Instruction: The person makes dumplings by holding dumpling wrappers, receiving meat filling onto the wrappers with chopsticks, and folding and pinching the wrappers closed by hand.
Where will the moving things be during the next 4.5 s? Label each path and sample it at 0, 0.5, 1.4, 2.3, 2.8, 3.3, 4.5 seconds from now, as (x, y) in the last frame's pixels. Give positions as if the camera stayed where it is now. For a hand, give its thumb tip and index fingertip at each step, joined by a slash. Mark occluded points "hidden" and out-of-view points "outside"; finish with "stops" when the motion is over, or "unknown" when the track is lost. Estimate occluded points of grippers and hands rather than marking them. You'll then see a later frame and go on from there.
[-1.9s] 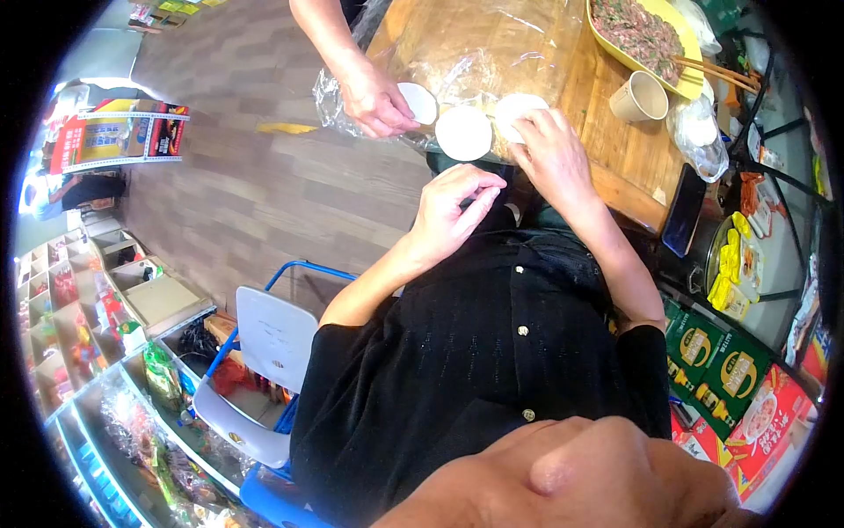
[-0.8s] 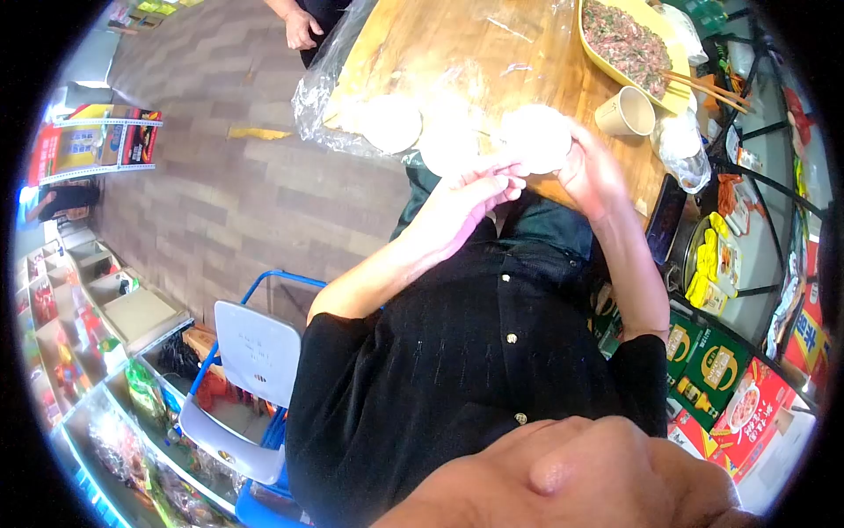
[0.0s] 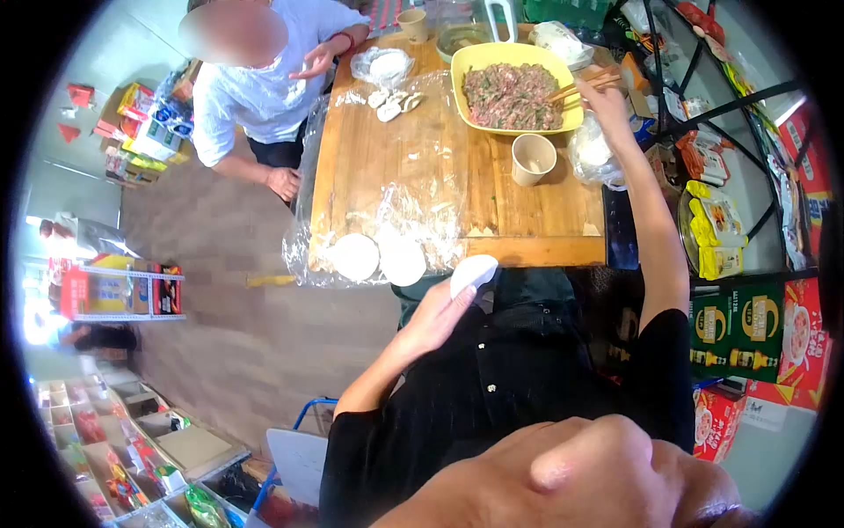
round white dumpling wrapper: (473, 275) (496, 282) (488, 280) (483, 272) (481, 196) (505, 214) (491, 205)
pair of wooden chopsticks: (584, 87) (594, 63) (556, 75) (547, 91) (593, 103) (598, 188) (596, 173)
left hand: (473, 290)/(483, 273) (490, 285)/(502, 275) (481, 280)/(491, 270) (475, 270)/(485, 259) (453, 174)/(482, 174) (458, 180)/(515, 190) (449, 182)/(499, 181)
right hand: (577, 82)/(577, 81) (577, 53)/(569, 49) (538, 65)/(529, 65) (537, 82)/(528, 78) (598, 93)/(580, 83) (616, 179)/(596, 147) (621, 154)/(602, 144)

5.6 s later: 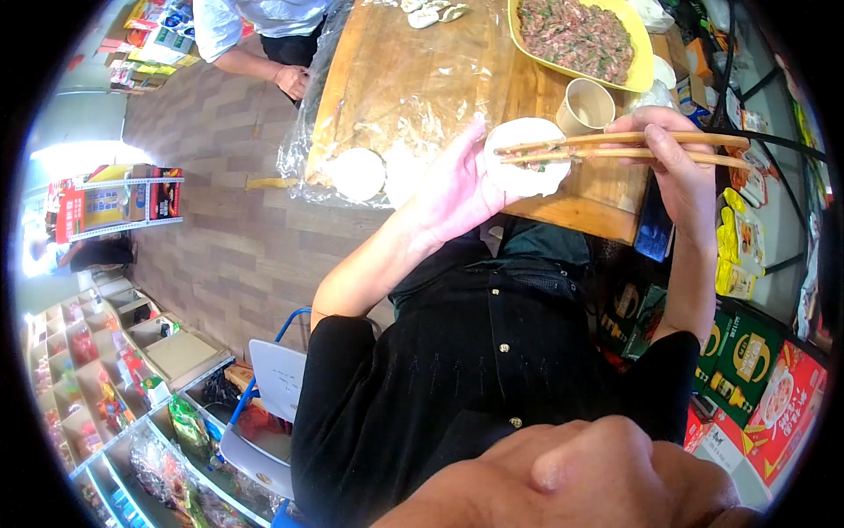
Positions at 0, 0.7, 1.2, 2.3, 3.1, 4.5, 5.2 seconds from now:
round white dumpling wrapper: (526, 158) (509, 150) (508, 157) (517, 171) (521, 137) (514, 156) (595, 230)
pair of wooden chopsticks: (622, 147) (641, 140) (660, 55) (617, 43) (641, 108) (695, 75) (643, 70)
left hand: (475, 120)/(537, 132) (457, 116)/(521, 124) (466, 128)/(516, 135) (463, 132)/(519, 148) (456, 99)/(525, 110) (455, 121)/(520, 131) (584, 193)/(618, 217)
right hand: (653, 127)/(630, 113) (680, 115)/(657, 99) (675, 41)/(662, 25) (619, 29)/(607, 25) (673, 96)/(657, 80) (698, 58)/(688, 47) (646, 214)/(593, 197)

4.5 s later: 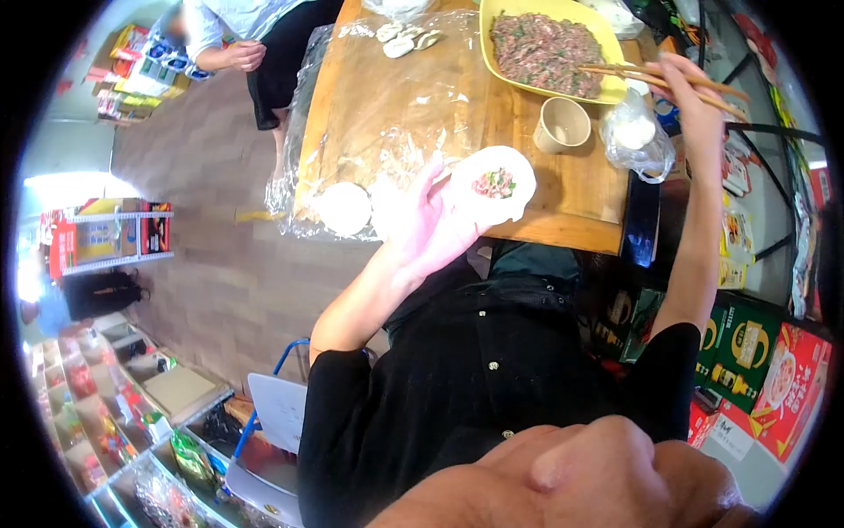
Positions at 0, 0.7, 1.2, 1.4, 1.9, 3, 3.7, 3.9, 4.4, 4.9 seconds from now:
round white dumpling wrapper: (493, 185) (578, 247) (599, 278) (604, 274) (613, 259) (604, 244) (595, 232) (593, 237) (582, 256) (600, 254)
pair of wooden chopsticks: (666, 82) (626, 87) stops
left hand: (434, 155)/(498, 159) (563, 215)/(599, 233) (592, 198)/(582, 166) (590, 166)/(564, 147) (590, 154)/(569, 137) (564, 288)/(590, 265) (599, 303)/(611, 255) (594, 314)/(609, 265) (601, 211)/(593, 180) (589, 169)/(553, 142)
right hand: (669, 64)/(658, 54) (628, 224)/(574, 214) (635, 267)/(598, 248) (637, 264)/(600, 244) (647, 252)/(611, 230) (641, 234)/(611, 216) (629, 231)/(595, 213) (640, 232)/(596, 210) (628, 235)/(575, 223) (645, 236)/(594, 219)

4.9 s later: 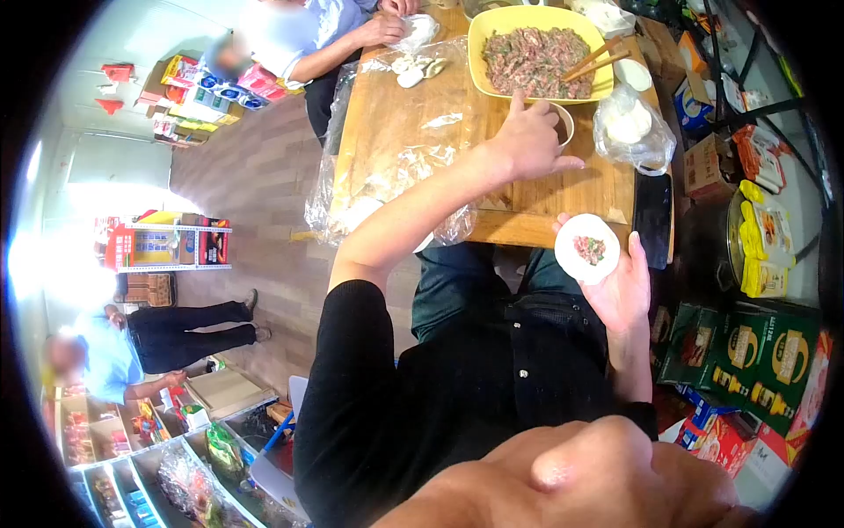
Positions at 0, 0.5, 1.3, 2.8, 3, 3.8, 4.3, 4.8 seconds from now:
round white dumpling wrapper: (587, 248) (588, 243) (567, 236) (561, 255) (560, 252) (549, 270) (548, 248) (516, 243)
left hand: (577, 167)/(543, 146) (592, 255)/(604, 224) (548, 277)/(564, 272) (562, 261)/(557, 249) (559, 255)/(555, 246) (548, 269)/(554, 240) (533, 260)/(519, 193) (510, 244)/(507, 203)
right hand: (633, 225)/(579, 213) (631, 222)/(585, 206) (622, 217)/(570, 206) (556, 278)/(537, 245) (556, 268)/(539, 244) (548, 280)/(527, 256) (565, 247)/(543, 235) (540, 245)/(525, 230)

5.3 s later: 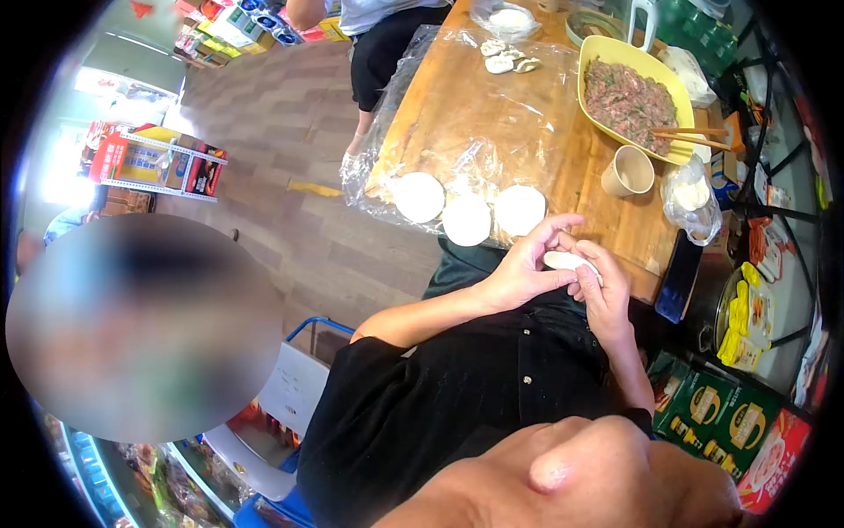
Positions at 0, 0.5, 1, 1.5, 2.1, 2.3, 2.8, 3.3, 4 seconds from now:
round white dumpling wrapper: (571, 264) (539, 259) (535, 285) (536, 280) (519, 266) (517, 263) (523, 262) stops
left hand: (578, 279)/(581, 219) (546, 264)/(547, 228) (522, 285)/(532, 279) (528, 276)/(538, 270) (523, 266)/(530, 253) (519, 262)/(527, 248) (530, 262)/(532, 258) (533, 264)/(537, 257) (537, 262)/(542, 236)
right hand: (579, 264)/(575, 247) (561, 262)/(554, 259) (557, 286)/(556, 270) (557, 295)/(570, 257) (537, 279)/(561, 234) (537, 273)/(558, 230) (541, 269)/(562, 229) (545, 266)/(569, 231) (540, 274)/(568, 237)

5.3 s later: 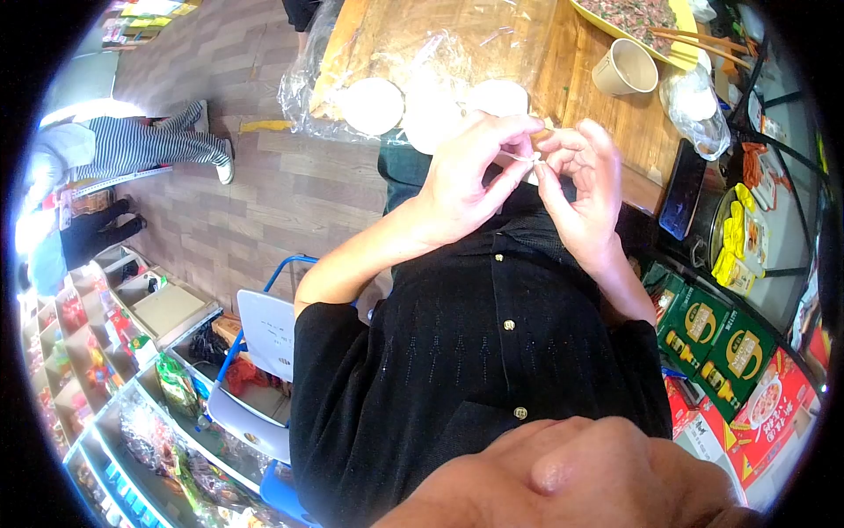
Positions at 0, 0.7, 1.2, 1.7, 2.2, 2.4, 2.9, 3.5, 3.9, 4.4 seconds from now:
round white dumpling wrapper: (522, 162) (519, 163) (522, 169) (517, 171) (519, 183) (518, 177) (513, 162) (522, 125) (527, 132) (532, 123)
left hand: (526, 164)/(535, 122) (525, 163)/(516, 99) (514, 162)/(499, 94) (517, 170)/(505, 107) (514, 172)/(497, 104) (509, 172)/(491, 99) (511, 170)/(515, 118) (505, 133)/(483, 67) (511, 133)/(510, 81) (515, 145)/(543, 104)
right hand: (537, 169)/(576, 118) (534, 175)/(557, 132) (537, 169)/(566, 121) (527, 169)/(554, 117) (528, 188)/(538, 137) (529, 177)/(529, 151) (522, 177)/(511, 153) (532, 145)/(529, 96) (540, 144)/(543, 96) (536, 145)/(540, 90)

